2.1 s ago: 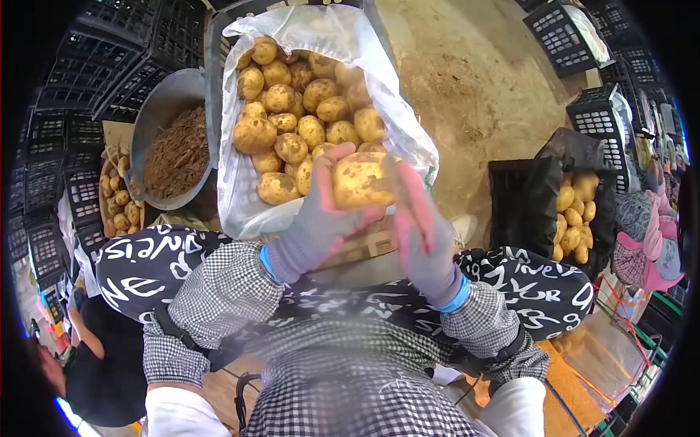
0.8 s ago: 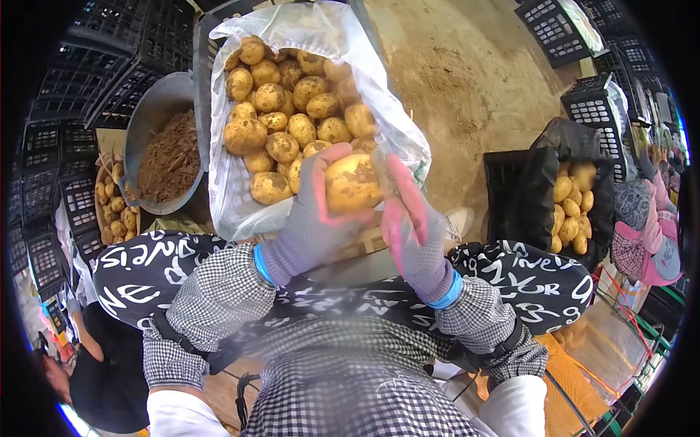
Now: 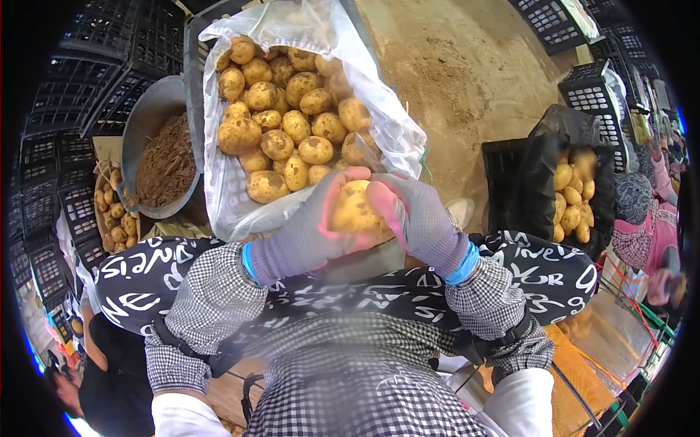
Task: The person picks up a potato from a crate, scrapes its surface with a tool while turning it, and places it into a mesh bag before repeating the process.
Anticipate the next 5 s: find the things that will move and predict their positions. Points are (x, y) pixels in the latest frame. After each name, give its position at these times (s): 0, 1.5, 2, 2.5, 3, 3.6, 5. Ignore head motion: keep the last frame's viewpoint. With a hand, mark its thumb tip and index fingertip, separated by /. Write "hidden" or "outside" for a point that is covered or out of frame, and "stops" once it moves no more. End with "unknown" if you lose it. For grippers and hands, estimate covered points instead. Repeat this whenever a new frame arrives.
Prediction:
small scraping knife with green cord: hidden (345, 197) (366, 176) (359, 180) (353, 185) (352, 194) (414, 126)
large oval yellow potato: (359, 210) (352, 178) (344, 180) (348, 188) (348, 187) (335, 165) (360, 180)
left hand: (377, 250)/(363, 173) (357, 220)/(347, 145) (350, 213)/(336, 144) (350, 225)/(339, 149) (352, 231)/(341, 148) (343, 197)/(322, 141) (349, 209)/(346, 141)
right hand: (371, 197)/(371, 179) (368, 211)/(366, 163) (396, 209)/(376, 166) (404, 194)/(391, 155) (389, 214)/(359, 178) (383, 224)/(360, 190) (382, 215)/(384, 136)

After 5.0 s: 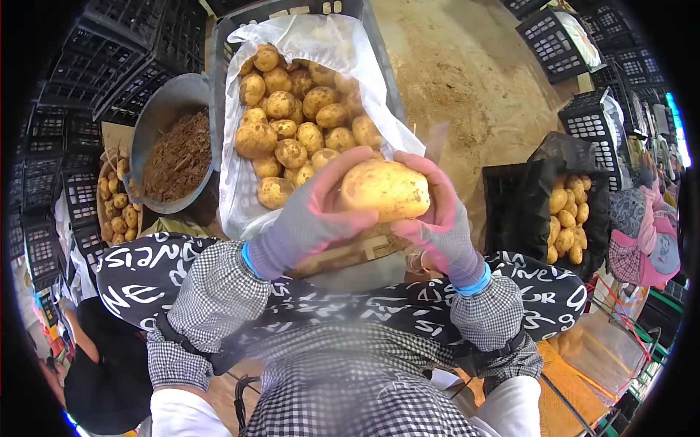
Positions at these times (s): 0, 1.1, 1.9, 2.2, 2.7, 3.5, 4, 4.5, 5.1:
small scraping knife with green cord: (435, 147) (457, 154) (570, 173) (447, 153) hidden hidden hidden hidden hidden
large oval yellow potato: (384, 191) (417, 198) hidden hidden hidden hidden hidden hidden hidden
large speckled yellow potato: (275, 192) hidden hidden (304, 172) (362, 211) (378, 190) (370, 191) (365, 201) (370, 208)
left hand: (374, 217)/(371, 156) (303, 120)/(325, 117) (281, 207)/(277, 176) (305, 171)/(303, 132) (355, 175)/(348, 159) (360, 170)/(349, 136) (385, 221)/(357, 143) (381, 223)/(357, 143) (362, 184)/(367, 172)
right hand: (404, 223)/(406, 154) (427, 224)/(439, 172) (564, 188)/(559, 162) (404, 211)/(424, 164) (355, 242)/(378, 179) (420, 188)/(372, 188) (417, 191)/(383, 179) (420, 187)/(375, 185) (416, 190)/(382, 197)

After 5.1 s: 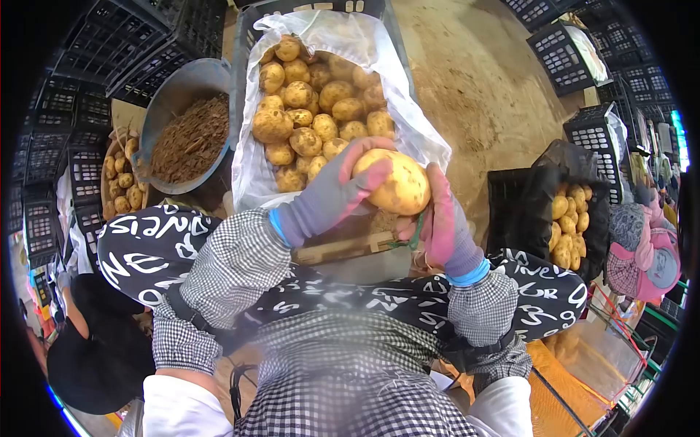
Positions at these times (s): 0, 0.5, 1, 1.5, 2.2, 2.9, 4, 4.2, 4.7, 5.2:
small scraping knife with green cord: hidden (426, 159) (374, 182) (423, 157) hidden hidden hidden hidden (477, 123) (450, 138)
large speckled yellow potato: (393, 181) (383, 163) (381, 164) (381, 169) (390, 185) (405, 191) (145, 260) hidden hidden hidden
left hand: (386, 159)/(388, 153) (362, 143)/(389, 137) (356, 151)/(379, 145) (365, 160)/(375, 150) (385, 203)/(383, 160) (396, 176)/(405, 156) (148, 260)/(137, 268) (165, 257)/(157, 259) (238, 118)/(242, 82) (373, 180)/(371, 135)
right hand: (433, 173)/(399, 181) (427, 192)/(430, 152) (393, 210)/(387, 177) (428, 184)/(425, 150) (425, 172)/(414, 156) (449, 178)/(421, 161) (485, 155)/(477, 136) (488, 167)/(484, 148) (473, 167)/(465, 140) (440, 183)/(442, 151)

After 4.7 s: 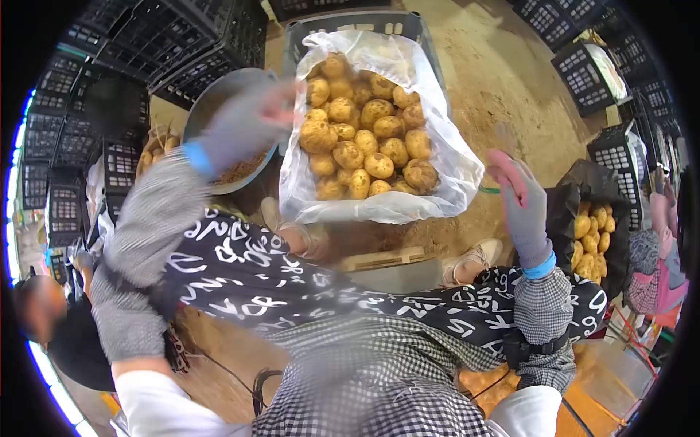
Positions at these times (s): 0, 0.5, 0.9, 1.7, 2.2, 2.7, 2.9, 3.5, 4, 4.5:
small scraping knife with green cord: (505, 140) (482, 154) (495, 149) (497, 151) (498, 153) (480, 153) (474, 153) hidden hidden hidden
small oval yellow potato: hidden (411, 169) (478, 172) hidden hidden hidden hidden hidden hidden hidden
medium yellow potato: hidden hidden hidden hidden (441, 180) (442, 186) (444, 180) (448, 191) (579, 189) hidden
smooth oblong yellow potato: (418, 144) (418, 144) (418, 144) (418, 144) (418, 144) (418, 144) (418, 144) (418, 144) (418, 144) (422, 160)
left hand: (295, 123)/(299, 92) (414, 189)/(412, 149) (432, 135)/(432, 141) (342, 193)/(333, 181) (429, 181)/(422, 163) (425, 213)/(442, 156) (438, 209)/(439, 152) (447, 194)/(448, 170) (399, 137)/(391, 137) (443, 158)/(424, 133)
right hand: (502, 179)/(495, 155) (473, 194)/(475, 165) (476, 190)/(476, 157) unknown

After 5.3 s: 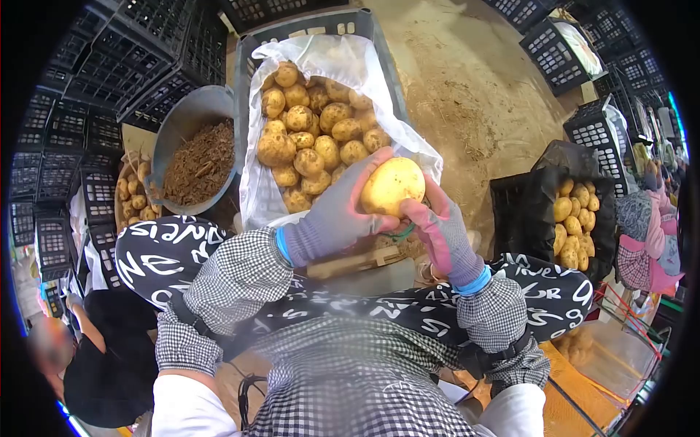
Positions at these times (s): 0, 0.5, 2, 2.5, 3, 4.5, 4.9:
small scraping knife with green cord: hidden hidden (399, 187) (378, 208) (419, 156) (427, 159) (392, 189)
smooth oblong yellow potato: (393, 188) (386, 196) (372, 200) (373, 201) (387, 197) (381, 194) (380, 199)
left hand: (399, 226)/(385, 150) (379, 212)/(384, 161) (348, 188)/(376, 174) (351, 187)/(388, 179) (389, 223)/(384, 159) (390, 214)/(375, 165) (389, 224)/(372, 167)
right hand: (410, 201)/(407, 171) (414, 205)/(398, 188) (418, 218)/(403, 177) (407, 224)/(391, 191) (402, 218)/(404, 167) (416, 205)/(427, 161) (407, 212)/(401, 179)

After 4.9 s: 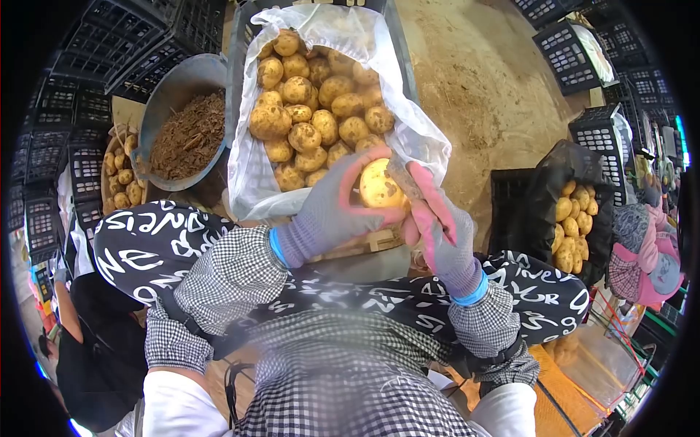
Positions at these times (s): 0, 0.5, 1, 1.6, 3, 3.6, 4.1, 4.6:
small scraping knife with green cord: (402, 178) (405, 178) (442, 147) hidden hidden hidden hidden hidden
smooth oblong yellow potato: (383, 185) (383, 192) (380, 193) (604, 221) hidden hidden hidden hidden
left hand: (396, 217)/(380, 151) (393, 225)/(384, 157) (391, 206)/(384, 155) (377, 164)/(376, 133) (408, 196)/(402, 158) (372, 150)/(389, 151) (389, 192)/(384, 154) (391, 186)/(378, 157)
right hand: (417, 205)/(414, 168) (418, 207)/(411, 168) (436, 194)/(438, 156) (611, 225)/(604, 207) (411, 192)/(397, 174) (417, 185)/(411, 157) (380, 211)/(403, 154) (376, 211)/(404, 157)

